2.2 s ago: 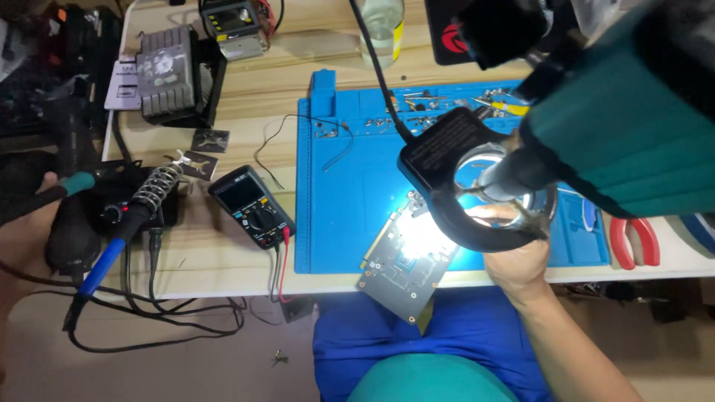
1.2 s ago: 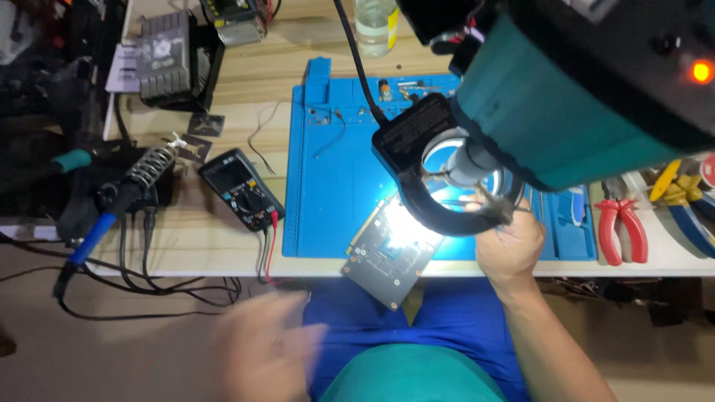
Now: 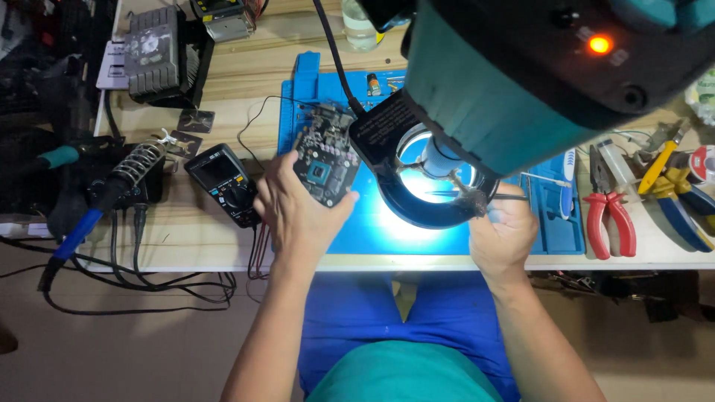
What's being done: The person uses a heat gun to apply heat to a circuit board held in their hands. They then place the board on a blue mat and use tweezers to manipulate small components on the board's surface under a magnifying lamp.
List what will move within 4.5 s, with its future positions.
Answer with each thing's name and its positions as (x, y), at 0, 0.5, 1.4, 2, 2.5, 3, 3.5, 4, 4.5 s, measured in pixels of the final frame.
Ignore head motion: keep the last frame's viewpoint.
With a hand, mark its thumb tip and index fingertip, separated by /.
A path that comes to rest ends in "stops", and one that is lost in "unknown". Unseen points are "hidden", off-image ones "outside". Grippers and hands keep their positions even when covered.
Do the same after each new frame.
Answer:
black tweezers: (492, 197) (455, 193) hidden hidden hidden hidden hidden hidden hidden
left hand: (345, 203)/(293, 154) (355, 185)/(297, 142) (352, 196)/(321, 156) (348, 197)/(325, 162) (349, 199)/(332, 168) (350, 199)/(336, 174) (353, 201)/(340, 176) stops
right hand: (473, 191)/(478, 192) (432, 182)/(438, 192) (438, 186)/(446, 180) (444, 190)/(453, 176) (452, 190)/(464, 171) (457, 188)/(455, 177) (432, 183)/(430, 173) (419, 177)/(417, 167) (418, 176)/(414, 167)

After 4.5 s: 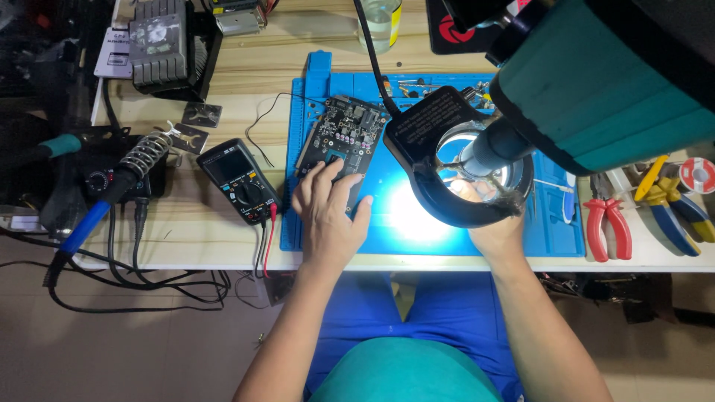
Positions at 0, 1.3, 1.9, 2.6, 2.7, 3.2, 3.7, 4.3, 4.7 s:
right hand: (441, 180)/(437, 171) (463, 193)/(458, 184) (465, 194)/(460, 185) (465, 195)/(461, 185) (466, 195)/(462, 188) (466, 196)/(462, 196) (465, 195)/(460, 190) stops

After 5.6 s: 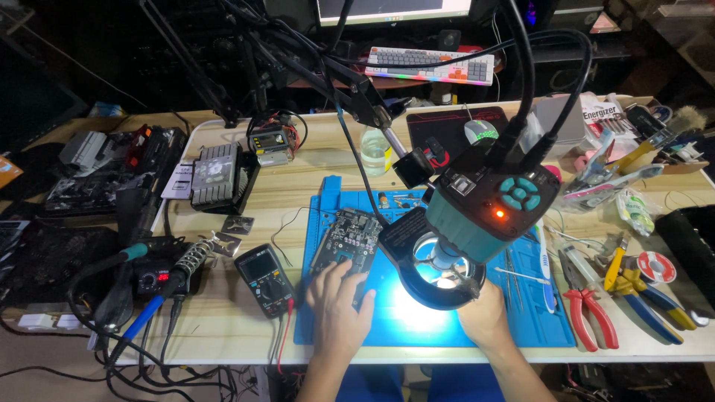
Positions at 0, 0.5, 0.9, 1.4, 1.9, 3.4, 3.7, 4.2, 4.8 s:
right hand: (457, 287)/(451, 287) (453, 287)/(448, 280) (452, 287)/(447, 275) (452, 289)/(448, 283) (452, 291)/(450, 293) (451, 298)/(455, 308) (449, 298)/(447, 296) (450, 301)/(450, 301) (440, 304)/(442, 300)

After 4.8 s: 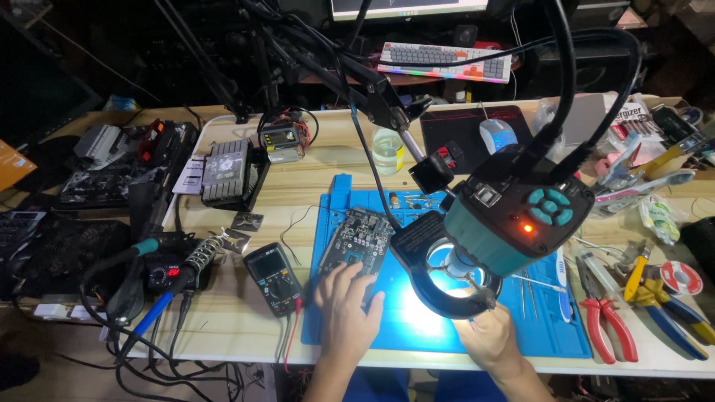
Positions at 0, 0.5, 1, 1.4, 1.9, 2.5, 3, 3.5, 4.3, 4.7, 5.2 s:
cotton swab: (538, 283) (538, 283) (538, 283) (538, 283) (538, 283) (537, 278) (552, 251) (517, 169) (488, 177) (483, 179) (530, 220)
glass bottle with yellow label: (389, 148) (389, 148) (389, 148) (389, 148) (389, 148) (389, 148) (399, 139) (452, 159) (463, 174) (457, 175) (444, 141)
left hand: (380, 295)/(375, 280) (380, 295)/(375, 280) (380, 295)/(375, 280) (383, 294)/(379, 282) (386, 294)/(382, 281) (376, 206)/(379, 183) (407, 154)/(380, 127) (431, 179)/(439, 140) (431, 191)/(455, 155) (426, 194)/(449, 159) (444, 187)/(439, 148)
right hand: (450, 307)/(452, 303) (455, 306)/(458, 313) (465, 300)/(471, 288) (485, 307)/(485, 309) (474, 353)/(484, 319) (550, 285)/(554, 283) (576, 265)/(572, 257) (538, 173)/(536, 172) (497, 184)/(502, 179) (496, 188)/(500, 181) (546, 232)/(539, 225)

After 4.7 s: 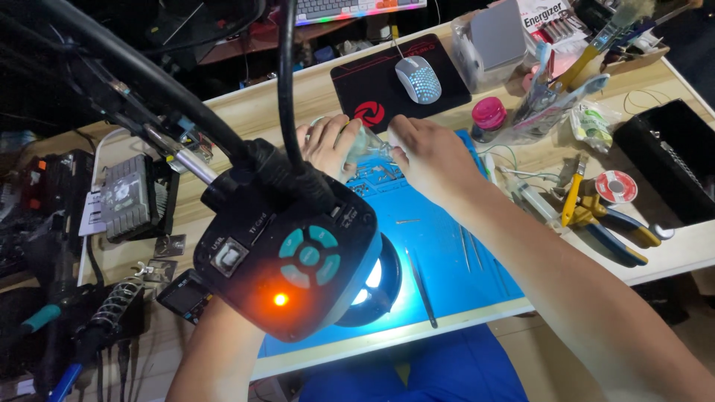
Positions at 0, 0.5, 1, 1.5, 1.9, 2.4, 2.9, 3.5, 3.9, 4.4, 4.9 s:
black tweezers: (422, 290) (422, 290) (422, 290) (426, 305) (428, 294) (432, 278) (436, 259) stops
cotton swab: (385, 143) (440, 180) (499, 223) (509, 232) (511, 232) (518, 234) (518, 232) (410, 292) (422, 281) (419, 287) (416, 287)
glass bottle with yellow label: (360, 144) (325, 113) hidden hidden hidden hidden hidden hidden hidden (297, 109) (297, 109)
silver tweezers: (468, 242) (468, 242) (468, 242) (468, 242) (473, 250) (479, 260) (429, 313) (317, 300) (319, 283) (326, 288) (330, 284)
left hand: (348, 165)/(357, 123) (360, 156)/(337, 115) (386, 215)/(377, 192) (440, 271)/(434, 267) (477, 229)/(462, 208) (481, 260)/(478, 251) (432, 307)/(432, 321) (330, 299)/(330, 297) (329, 287)/(328, 277) (334, 290)/(328, 282) (336, 291)/(331, 280)
right hand: (402, 149)/(401, 142) (459, 189)/(451, 184) (508, 230)/(504, 229) (515, 235)/(513, 235) (521, 240)/(517, 241) (526, 241)/(524, 240) (523, 242)/(522, 240) (417, 305)/(413, 304) (409, 274)/(404, 278) (411, 279)/(401, 262) (407, 280)/(403, 273)

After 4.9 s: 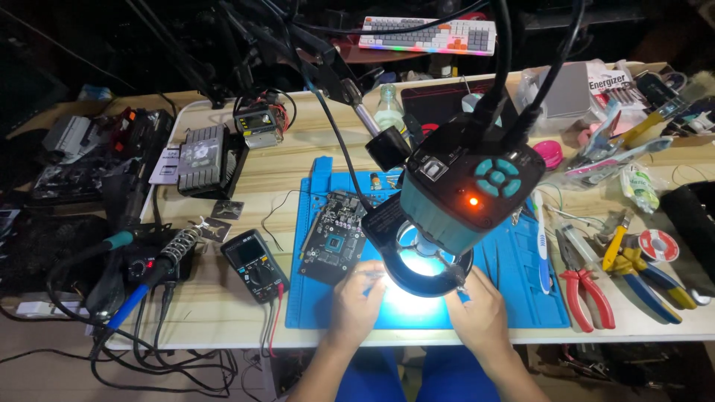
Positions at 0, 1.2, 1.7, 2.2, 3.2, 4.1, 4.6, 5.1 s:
right hand: (451, 284)/(447, 278) (449, 285)/(445, 278) (449, 295)/(459, 302) (445, 296)/(454, 305) (450, 300)/(457, 306) (452, 302)/(457, 307) (453, 303)/(461, 309) (453, 303)/(465, 310)

